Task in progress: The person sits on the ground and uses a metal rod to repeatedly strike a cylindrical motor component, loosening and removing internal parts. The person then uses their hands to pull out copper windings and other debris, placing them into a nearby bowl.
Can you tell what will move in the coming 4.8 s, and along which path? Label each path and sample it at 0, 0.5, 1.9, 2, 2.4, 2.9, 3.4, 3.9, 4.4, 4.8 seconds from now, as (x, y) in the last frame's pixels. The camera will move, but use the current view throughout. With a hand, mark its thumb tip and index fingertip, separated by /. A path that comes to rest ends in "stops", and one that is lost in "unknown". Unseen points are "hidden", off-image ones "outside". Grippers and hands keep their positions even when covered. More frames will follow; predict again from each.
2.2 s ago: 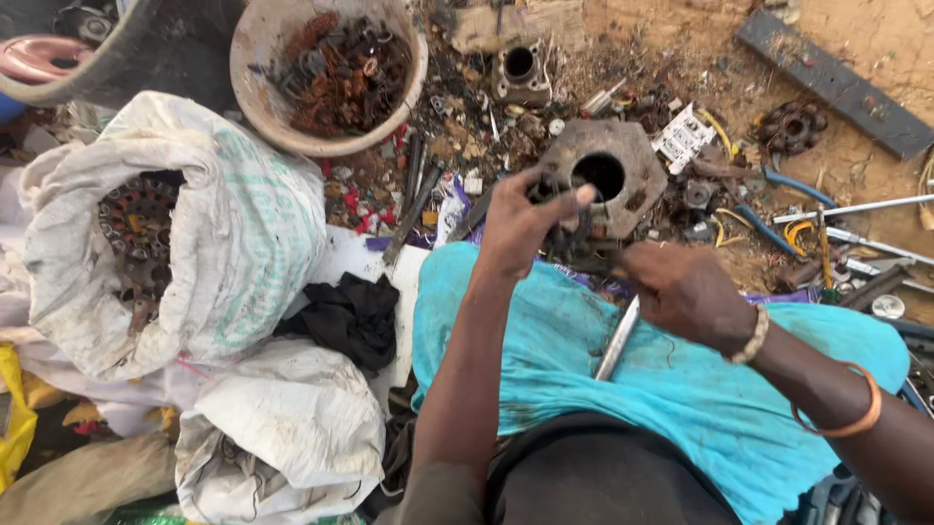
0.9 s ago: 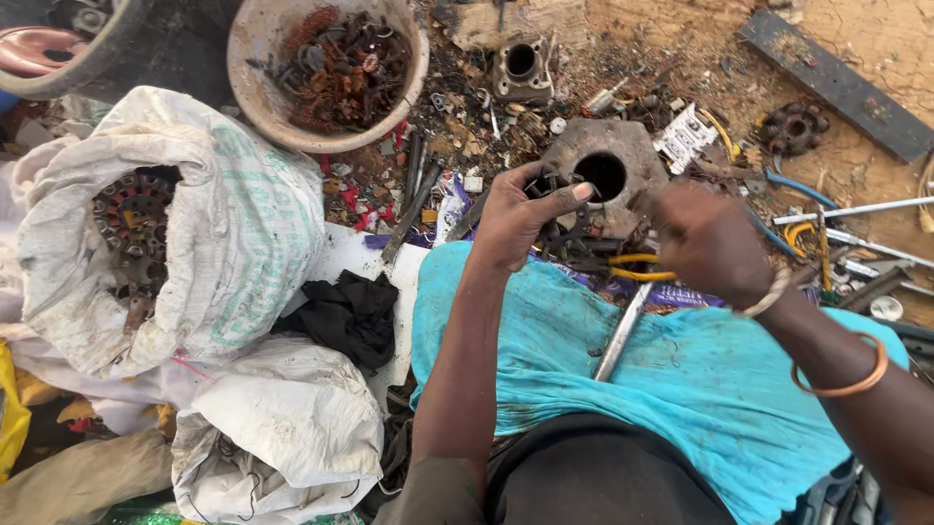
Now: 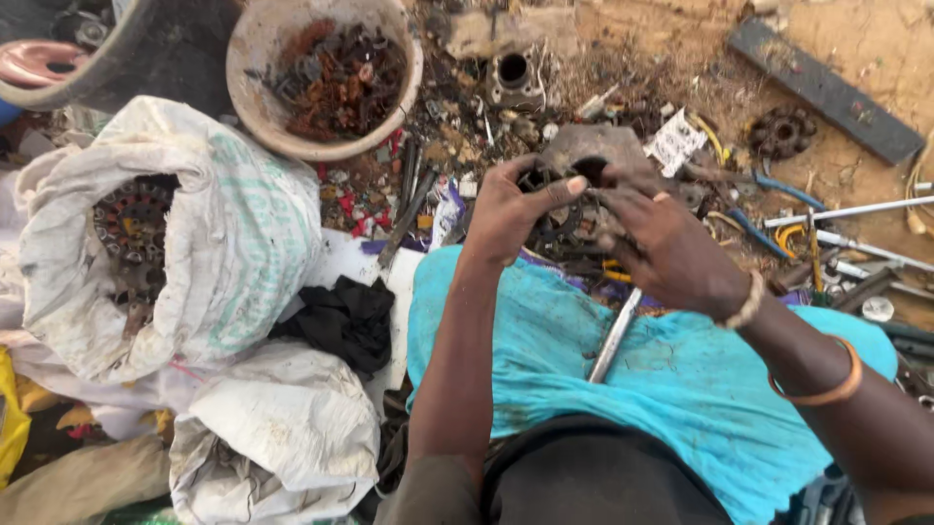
dark round motor stator: (552, 203) (549, 205) (542, 195) (545, 211) (531, 206) (553, 200) (552, 213) (554, 200) stops
left hand: (579, 187)/(570, 180) (575, 183)/(564, 177) (564, 184)/(560, 182) (571, 192)/(563, 188) (559, 194)/(549, 193) (577, 188)/(566, 182) (576, 195)/(568, 188) (580, 183)/(575, 180) (584, 185)/(575, 181) (571, 179)/(556, 184)
right hand: (616, 241)/(613, 201) (636, 233)/(637, 230) (632, 260)/(632, 251) (647, 227)/(660, 230) (672, 202)/(670, 188) (618, 251)/(630, 242) (649, 224)/(651, 223) (661, 228)/(652, 202) (635, 248)/(632, 245) (641, 237)/(635, 235)

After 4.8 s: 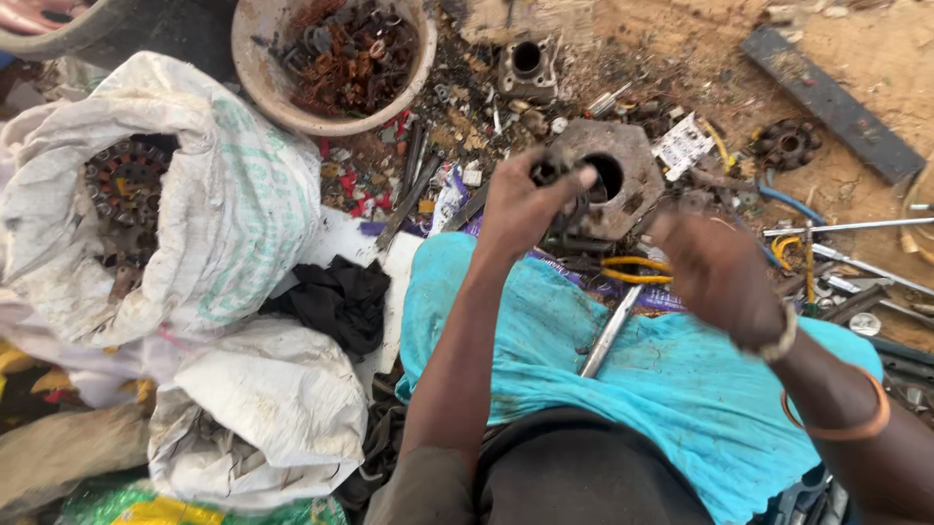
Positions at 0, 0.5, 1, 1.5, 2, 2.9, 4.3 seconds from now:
dark round motor stator: (560, 193) (547, 188) (546, 186) (536, 179) (543, 188) (555, 201) (558, 199)
left hand: (585, 171)/(568, 175) (580, 172)/(568, 172) (566, 163)/(556, 166) (555, 154)/(544, 165) (569, 161)/(549, 179) (588, 191)/(579, 183) (577, 174)/(568, 173)
right hand: (648, 235)/(641, 233) (666, 226)/(668, 235) (609, 233)/(612, 187) (829, 166)/(767, 151) (659, 230)/(665, 191) (648, 221)/(630, 199) (645, 254)/(650, 220)

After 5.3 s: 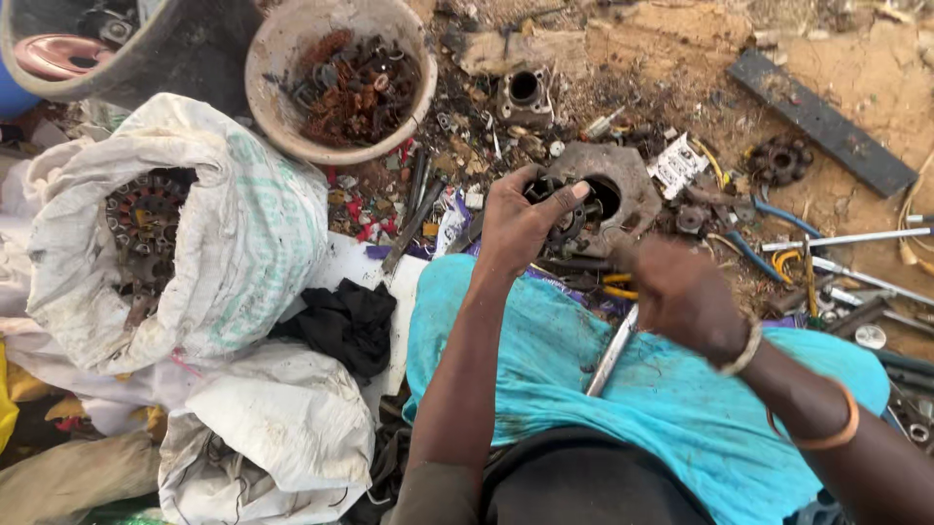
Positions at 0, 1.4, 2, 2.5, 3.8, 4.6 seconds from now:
dark round motor stator: (556, 206) (528, 205) (540, 216) (536, 212) (510, 213) (102, 265)
thin copper wire strand: hidden (594, 207) (597, 202) (583, 254) hidden hidden
left hand: (582, 196)/(569, 198) (548, 183)/(530, 194) (571, 201)/(545, 210) (562, 194)/(544, 206) (523, 200)/(514, 192) (104, 224)/(50, 238)
right hand: (642, 259)/(626, 247) (654, 291)/(645, 285) (604, 256)/(588, 230) (619, 264)/(606, 246) (747, 174)/(738, 173) (695, 213)/(692, 200)

